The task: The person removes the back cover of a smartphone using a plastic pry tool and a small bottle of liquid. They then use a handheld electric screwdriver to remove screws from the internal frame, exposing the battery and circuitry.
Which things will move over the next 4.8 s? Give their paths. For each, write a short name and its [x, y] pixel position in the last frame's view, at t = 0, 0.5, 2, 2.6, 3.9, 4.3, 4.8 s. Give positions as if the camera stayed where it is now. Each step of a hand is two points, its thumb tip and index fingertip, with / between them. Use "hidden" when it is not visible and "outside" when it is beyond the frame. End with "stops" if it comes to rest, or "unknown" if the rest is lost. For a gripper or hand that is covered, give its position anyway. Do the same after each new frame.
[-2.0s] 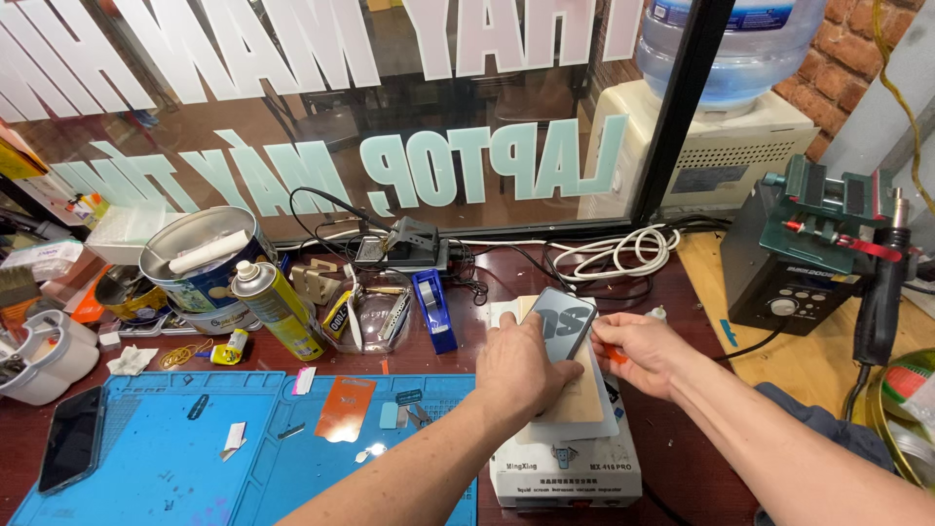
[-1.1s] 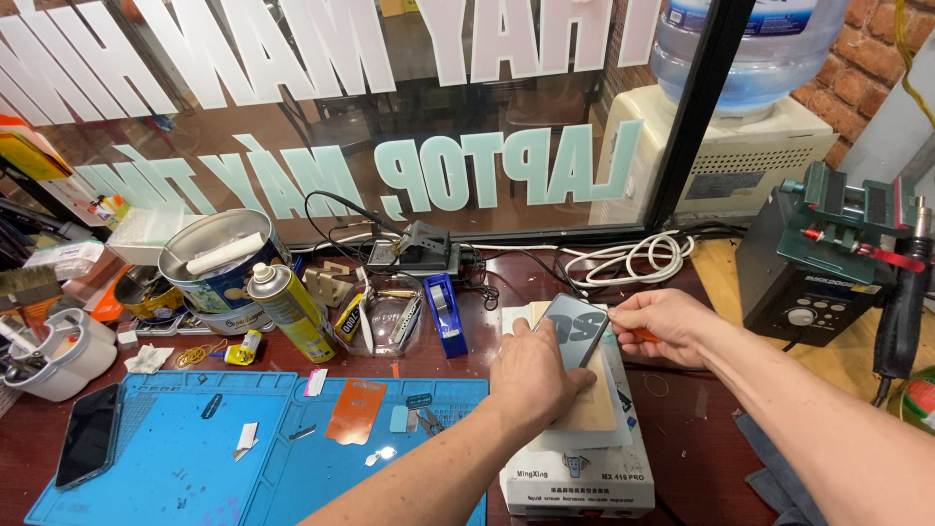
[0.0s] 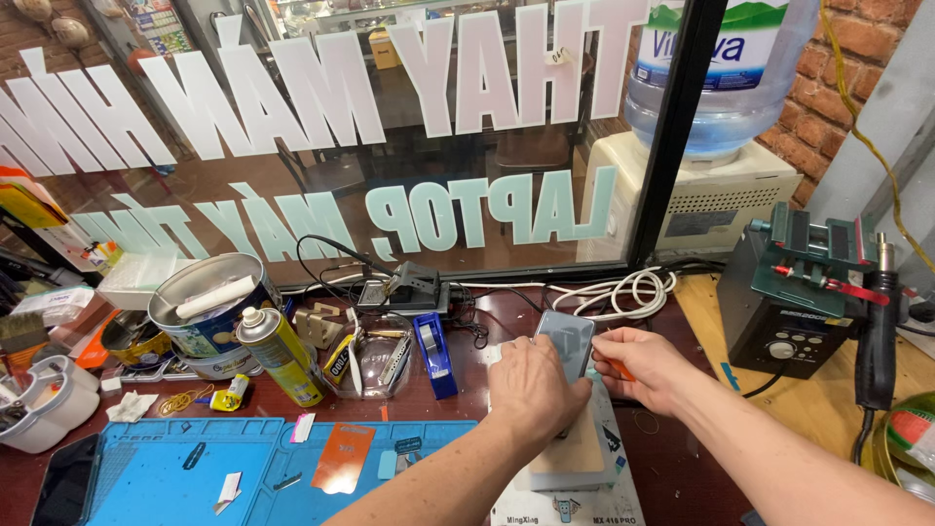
gray smartphone: [561, 352] [555, 373] [566, 358] stops
orange plastic pry tool: [615, 367] [613, 368] [620, 381] [606, 385] [606, 389] [606, 392] hidden
left hand: [588, 387]/[540, 357] [551, 452]/[546, 374] [587, 429]/[557, 367] [587, 427]/[559, 369] [586, 428]/[559, 370] [586, 429]/[558, 368] [588, 358]/[541, 324]
right hand: [597, 339]/[596, 344] [597, 343]/[592, 349] [598, 363]/[597, 366] [601, 370]/[600, 379] [600, 371]/[597, 381] [599, 376]/[600, 383] [593, 371]/[595, 375]

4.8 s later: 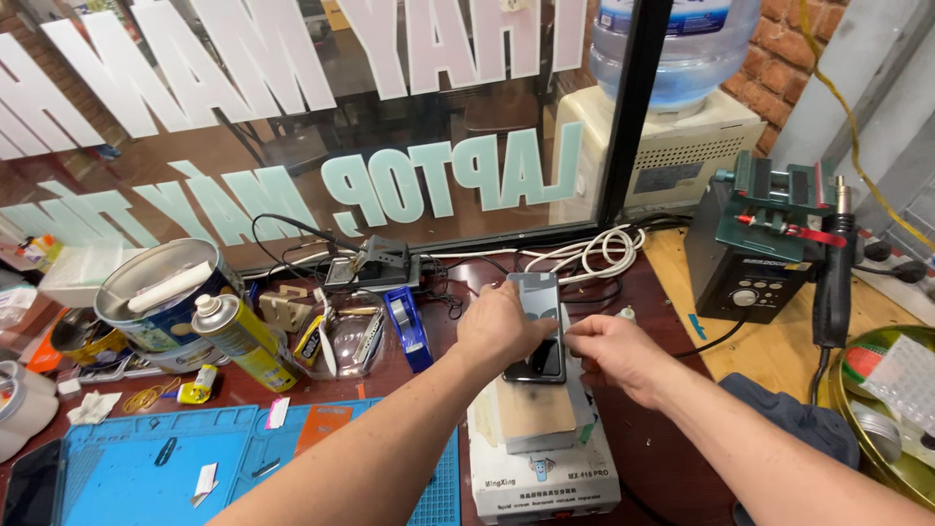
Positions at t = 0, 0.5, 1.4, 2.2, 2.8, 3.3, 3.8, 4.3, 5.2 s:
orange plastic pry tool: hidden hidden [558, 312] [574, 349] stops
small translucent squeeze bottle: [627, 316] [627, 316] [627, 316] [627, 316] [618, 328] [619, 338] [625, 357] [614, 355] [615, 333]
left hand: [558, 327]/[512, 297] [574, 298]/[536, 270] [516, 255]/[521, 272] [550, 300]/[517, 292] [550, 302]/[528, 298] [556, 306]/[534, 301] stops
right hand: [565, 340]/[568, 344] [565, 345]/[571, 345] [545, 319]/[547, 307] [622, 332]/[637, 303] [622, 323]/[635, 304] [621, 324]/[624, 298] [618, 343]/[614, 327] [598, 343]/[592, 325] [598, 327]/[591, 309]

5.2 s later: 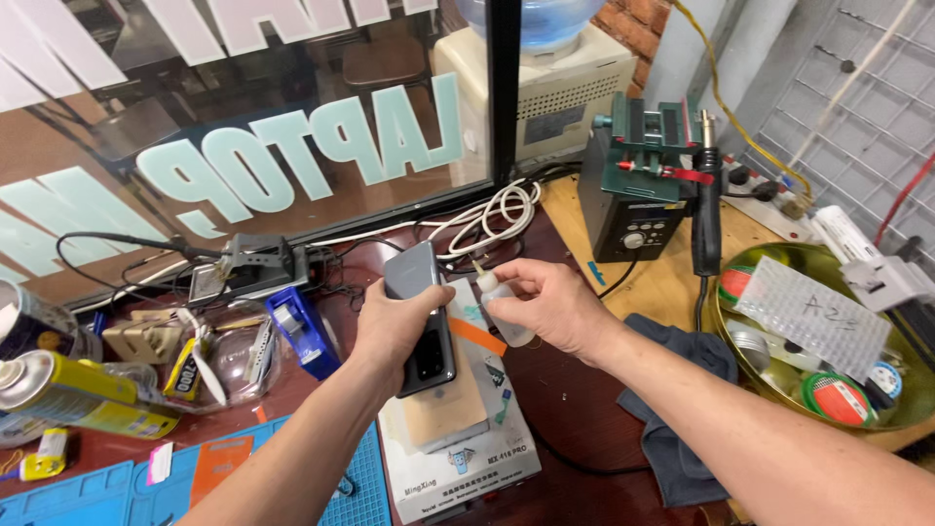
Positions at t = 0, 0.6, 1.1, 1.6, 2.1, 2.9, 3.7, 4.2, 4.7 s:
small translucent squeeze bottle: [505, 310] [510, 301] [501, 302] [495, 306] [492, 306] [492, 306] [539, 287] [531, 295] hidden
left hand: [449, 290]/[426, 285] [441, 288]/[422, 284] [426, 288]/[409, 281] [427, 290]/[411, 279] [425, 290]/[409, 280] [425, 290]/[410, 281] [426, 293]/[410, 287] [433, 296]/[404, 285] [435, 288]/[386, 279]
right hand: [490, 303]/[484, 283] [491, 299]/[486, 278] [489, 322]/[483, 292] [478, 329]/[477, 293] [477, 329]/[474, 295] [477, 330]/[474, 296] [529, 281]/[537, 267] [539, 312]/[543, 266] [469, 293]/[462, 305]

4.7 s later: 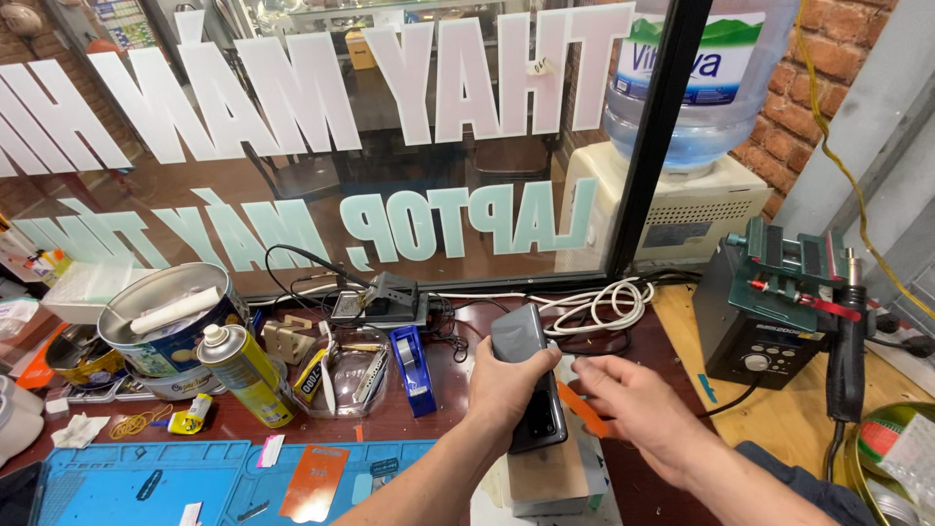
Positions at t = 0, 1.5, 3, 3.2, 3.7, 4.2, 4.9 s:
gray smartphone: [527, 377] [528, 384] [513, 368] [506, 392] [512, 414] stops
orange plastic pry tool: [583, 409] [568, 422] hidden hidden hidden hidden hidden
left hand: [556, 353]/[505, 336] [561, 368]/[514, 345] [494, 364]/[503, 369] [493, 400]/[485, 408] [514, 473]/[480, 486] [553, 464]/[539, 393] [564, 454]/[547, 386]
right hand: [583, 366]/[570, 376] [564, 407]/[561, 406] [595, 373]/[592, 369] [582, 370]/[579, 365] [579, 380]/[578, 375] [583, 385]/[579, 380] [579, 377]/[576, 375]

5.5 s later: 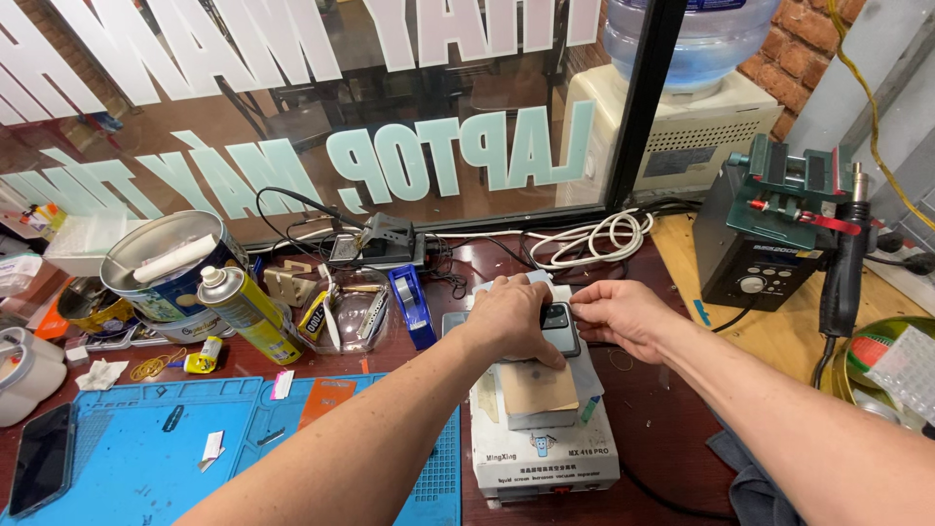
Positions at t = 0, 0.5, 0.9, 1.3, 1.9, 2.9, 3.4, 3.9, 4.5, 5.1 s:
right hand: [575, 307]/[572, 304] [575, 309]/[573, 307] [578, 306]/[574, 304] [575, 305]/[573, 305] [577, 305]/[575, 305] [576, 315]/[574, 318] [577, 306]/[574, 309] [575, 314]/[573, 317] [577, 318]/[574, 320] [612, 298]/[604, 299]

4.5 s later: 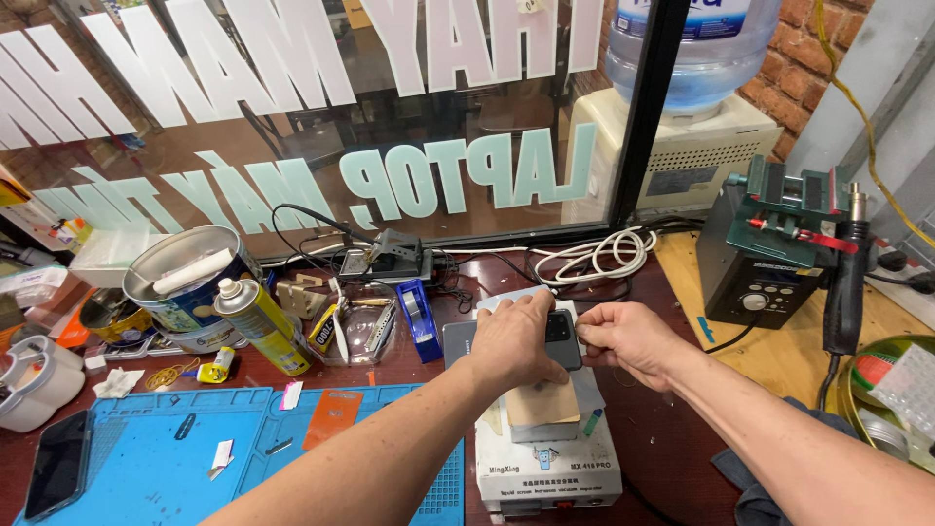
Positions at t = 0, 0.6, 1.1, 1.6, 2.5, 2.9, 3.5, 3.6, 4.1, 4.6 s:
gray smartphone: [513, 343] [509, 345] [508, 363] [508, 363] [508, 363] [508, 363] [509, 353] stops
orange plastic pry tool: hidden [612, 327] [580, 280] [540, 312] [518, 329] [530, 331] [578, 313] [572, 314] [565, 315] hidden
left hand: [563, 387]/[546, 315] [561, 384]/[541, 314] [572, 287]/[572, 288] [528, 290]/[520, 309] [515, 342]/[517, 336] [526, 328]/[523, 328] [552, 385]/[531, 318] [551, 383]/[528, 320] [555, 386]/[538, 312] [555, 385]/[538, 313]
right hand: [579, 330]/[577, 332] [613, 310]/[606, 312] [592, 280]/[588, 271] [549, 306]/[540, 306] [519, 345]/[524, 345] [532, 335]/[533, 329] [590, 311]/[589, 311] [582, 312]/[580, 311] [572, 314]/[569, 314] [576, 327]/[568, 326]

